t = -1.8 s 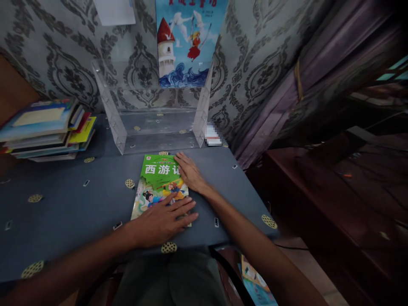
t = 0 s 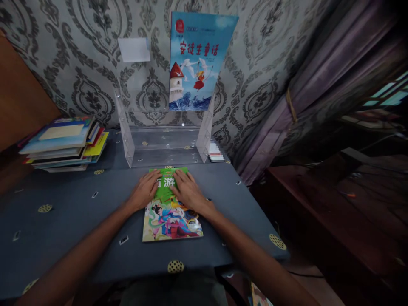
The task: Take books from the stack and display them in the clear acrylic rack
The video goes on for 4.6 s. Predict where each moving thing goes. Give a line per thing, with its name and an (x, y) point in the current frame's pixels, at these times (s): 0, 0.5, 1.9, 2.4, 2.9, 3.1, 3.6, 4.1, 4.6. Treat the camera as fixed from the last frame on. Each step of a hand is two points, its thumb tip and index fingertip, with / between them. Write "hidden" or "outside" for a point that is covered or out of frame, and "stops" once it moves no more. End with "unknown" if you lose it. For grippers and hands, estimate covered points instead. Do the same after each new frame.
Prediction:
left hand: (157, 182)/(163, 176) (178, 207)/(185, 199) (162, 188)/(165, 182) (162, 188)/(165, 180) (161, 189)/(165, 181) (161, 188)/(165, 181) (160, 188)/(161, 180) (157, 185)/(155, 175) (156, 184)/(154, 174)
right hand: (170, 187)/(170, 175) (182, 179)/(177, 172) (178, 227)/(181, 204) (134, 262)/(142, 225) (182, 240)/(187, 215) (184, 239)/(186, 216) (177, 194)/(178, 181) (179, 180)/(179, 169) (179, 180)/(180, 169)

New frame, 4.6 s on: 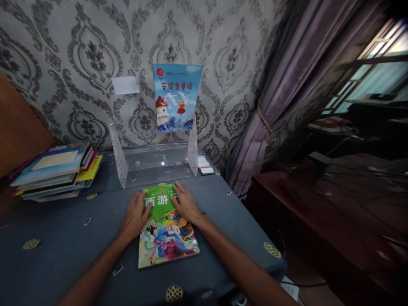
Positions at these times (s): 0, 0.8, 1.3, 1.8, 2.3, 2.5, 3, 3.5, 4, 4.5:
right hand: (172, 196)/(172, 185) (172, 196)/(172, 185) (176, 195)/(175, 185) (180, 194)/(177, 185) (179, 195)/(175, 186) (179, 196)/(175, 186) (179, 196)/(174, 187) (178, 197)/(173, 187) (179, 197)/(173, 187) (168, 200)/(163, 190)

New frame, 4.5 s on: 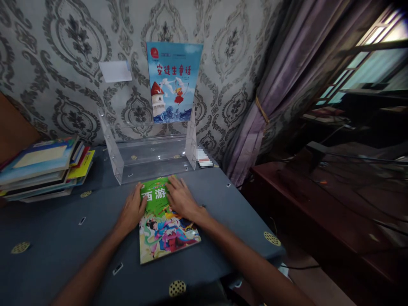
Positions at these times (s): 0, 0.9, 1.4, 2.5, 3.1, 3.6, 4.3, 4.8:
left hand: (144, 195)/(144, 183) (138, 192)/(136, 182) (140, 190)/(140, 185) (139, 192)/(137, 184) (144, 195)/(147, 189) (144, 195)/(147, 189) (142, 195)/(146, 189) (165, 209)/(166, 199)
right hand: (167, 194)/(162, 184) (167, 188)/(163, 178) (166, 186)/(163, 177) (163, 189)/(159, 180) (160, 193)/(156, 182) (172, 215)/(169, 196) (180, 234)/(175, 217) (178, 214)/(175, 199)

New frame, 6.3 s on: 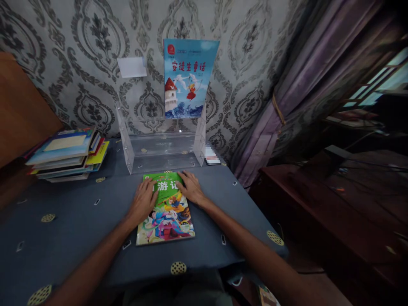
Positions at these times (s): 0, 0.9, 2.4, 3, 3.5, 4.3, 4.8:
green Journey to the West book: (165, 206) (165, 206) (164, 203) (139, 209) (134, 208) stops
left hand: (156, 191)/(158, 184) (142, 184)/(142, 170) (148, 186)/(149, 176) (162, 185)/(160, 182) (172, 198)/(169, 186) (173, 194)/(171, 189) (173, 196)/(171, 189)
right hand: (177, 183)/(177, 173) (162, 183)/(157, 175) (163, 252)/(151, 247) (146, 273)/(139, 253) (184, 178)/(180, 182) (184, 179)/(177, 179) (186, 180)/(178, 178)

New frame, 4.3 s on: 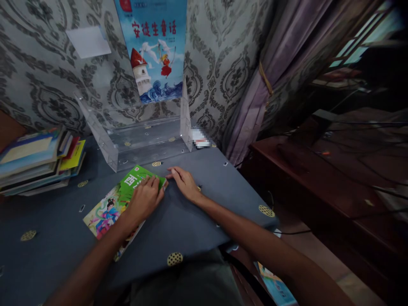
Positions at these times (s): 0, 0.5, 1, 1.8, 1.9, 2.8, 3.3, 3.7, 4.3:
green Journey to the West book: (125, 208) (126, 208) (127, 208) (141, 202) stops
left hand: (163, 187)/(160, 181) (163, 188)/(161, 181) (117, 209)/(133, 193) (135, 240)/(132, 219) (152, 244)/(148, 219) (155, 237)/(157, 219) (155, 238)/(157, 220) (145, 222)/(152, 208) (134, 186)/(134, 178)
right hand: (171, 170)/(165, 170) (173, 170)/(164, 169) (166, 182)/(162, 183) (162, 174)/(155, 171) (161, 175)/(155, 170) (155, 213)/(148, 201) (154, 239)/(146, 201) (157, 243)/(146, 201) (143, 186)/(149, 169)

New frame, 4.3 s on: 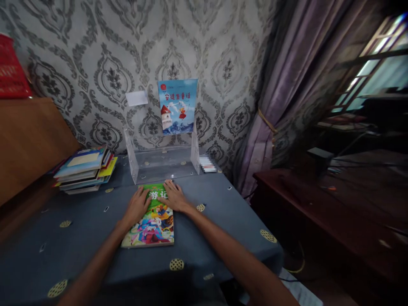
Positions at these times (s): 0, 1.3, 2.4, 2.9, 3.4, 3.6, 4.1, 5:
green Journey to the West book: (151, 213) (155, 215) (158, 210) (157, 212) (159, 207) (161, 206) (160, 210) (162, 202)
left hand: (149, 197)/(149, 190) (141, 192)/(142, 191) (141, 189)/(147, 188) (131, 187)/(153, 184) (141, 187)/(156, 190) (143, 192)/(152, 192) (139, 187)/(154, 187) (147, 195)/(152, 193)
right hand: (157, 197)/(163, 184) (159, 205)/(163, 188) (167, 188)/(163, 191) (170, 184)/(165, 189) unknown

